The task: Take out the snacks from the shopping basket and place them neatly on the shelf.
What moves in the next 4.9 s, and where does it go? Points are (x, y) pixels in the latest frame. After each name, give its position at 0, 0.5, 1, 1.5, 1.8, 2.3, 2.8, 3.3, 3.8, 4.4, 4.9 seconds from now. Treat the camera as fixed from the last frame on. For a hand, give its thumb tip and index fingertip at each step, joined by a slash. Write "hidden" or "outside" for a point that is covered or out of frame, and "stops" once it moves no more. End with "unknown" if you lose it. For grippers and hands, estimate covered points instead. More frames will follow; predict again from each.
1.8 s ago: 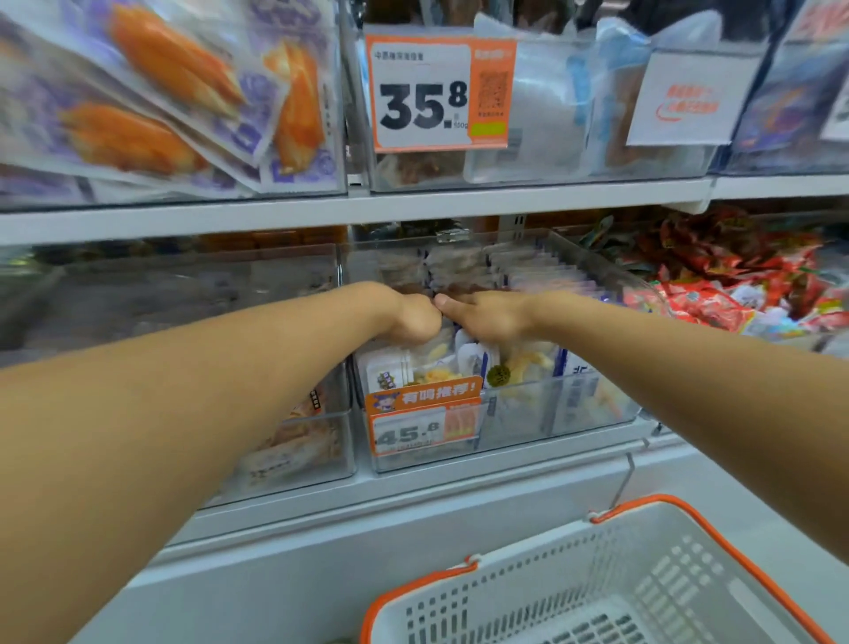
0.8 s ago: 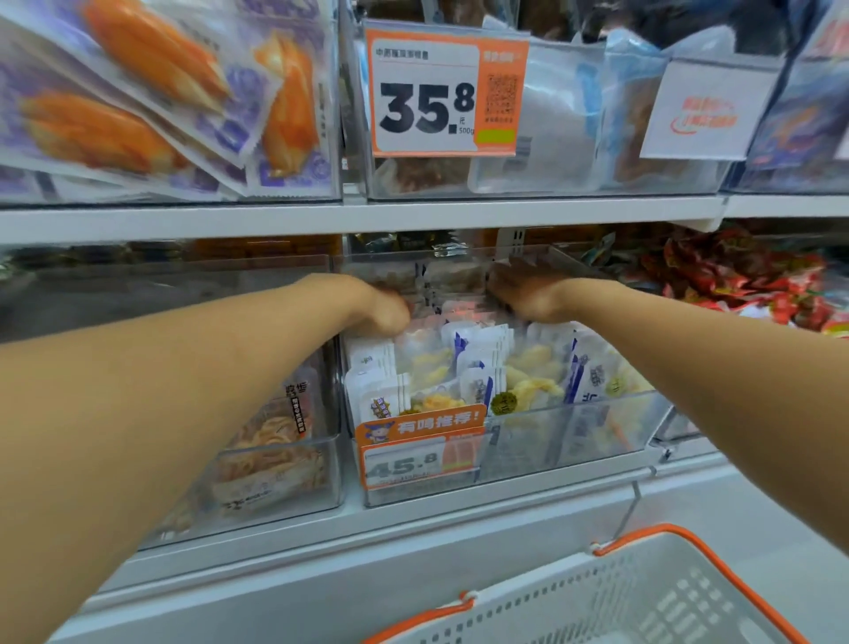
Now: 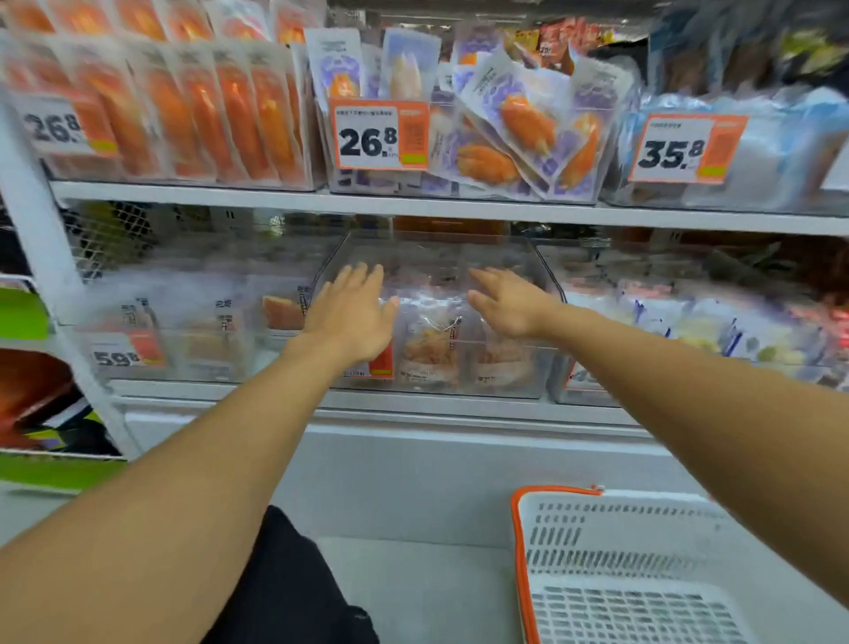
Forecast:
left hand: (395, 296)/(379, 262) (421, 295)/(399, 263) (396, 274)/(390, 265) (399, 275)/(385, 267) (399, 273)/(393, 254) (393, 256)/(397, 254) (200, 298)/(184, 278) (186, 278)/(166, 265) (209, 275)/(181, 263) (172, 264)/(178, 269) (168, 271)/(165, 265)
right hand: (469, 292)/(474, 268) (400, 276)/(405, 259) (415, 270)/(437, 279) (426, 257)/(438, 267) (395, 264)/(404, 250) (404, 235)/(423, 245) (277, 297)/(272, 285) (268, 332)/(263, 257) (281, 335)/(267, 252) (165, 249)/(189, 255) (156, 248)/(186, 250)

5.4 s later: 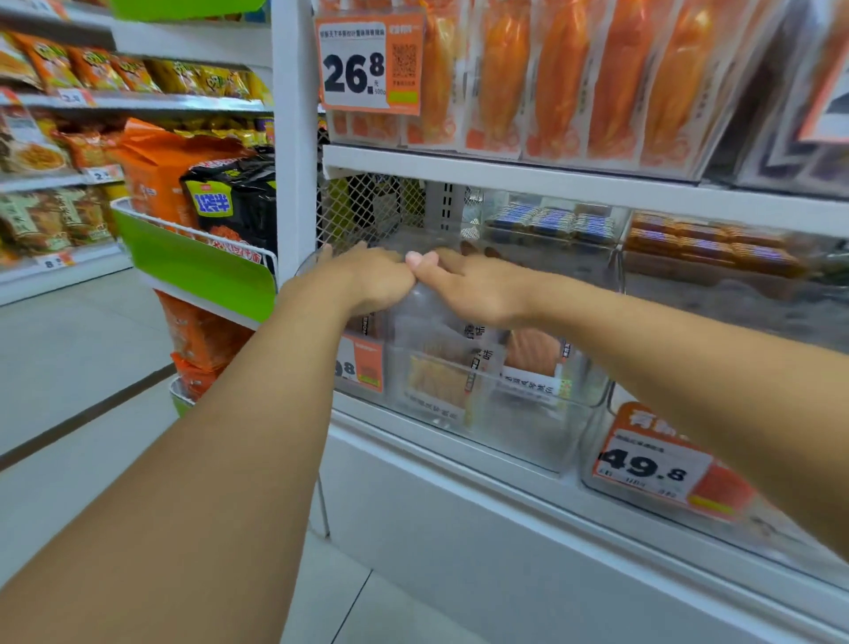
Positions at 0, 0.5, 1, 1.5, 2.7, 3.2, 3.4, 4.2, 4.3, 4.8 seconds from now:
clear snack packet with reddish-brown slices: (535, 351) (535, 351) (521, 364) (533, 353) (542, 362) (550, 360) (554, 359) (567, 355) stops
left hand: (422, 257)/(414, 253) (443, 246)/(427, 284) (431, 302)/(423, 282) (466, 310)/(463, 287) (475, 311)/(451, 286) (653, 373)/(611, 348) (786, 372)/(723, 327) outside/(755, 356) outside/(754, 354) outside/(762, 358)
right hand: (410, 250)/(421, 260) (486, 250)/(486, 289) (457, 256)/(465, 327) (507, 282)/(502, 318) (495, 355)/(484, 378) (769, 398)/(706, 364) outside outside outside outside/(814, 364)

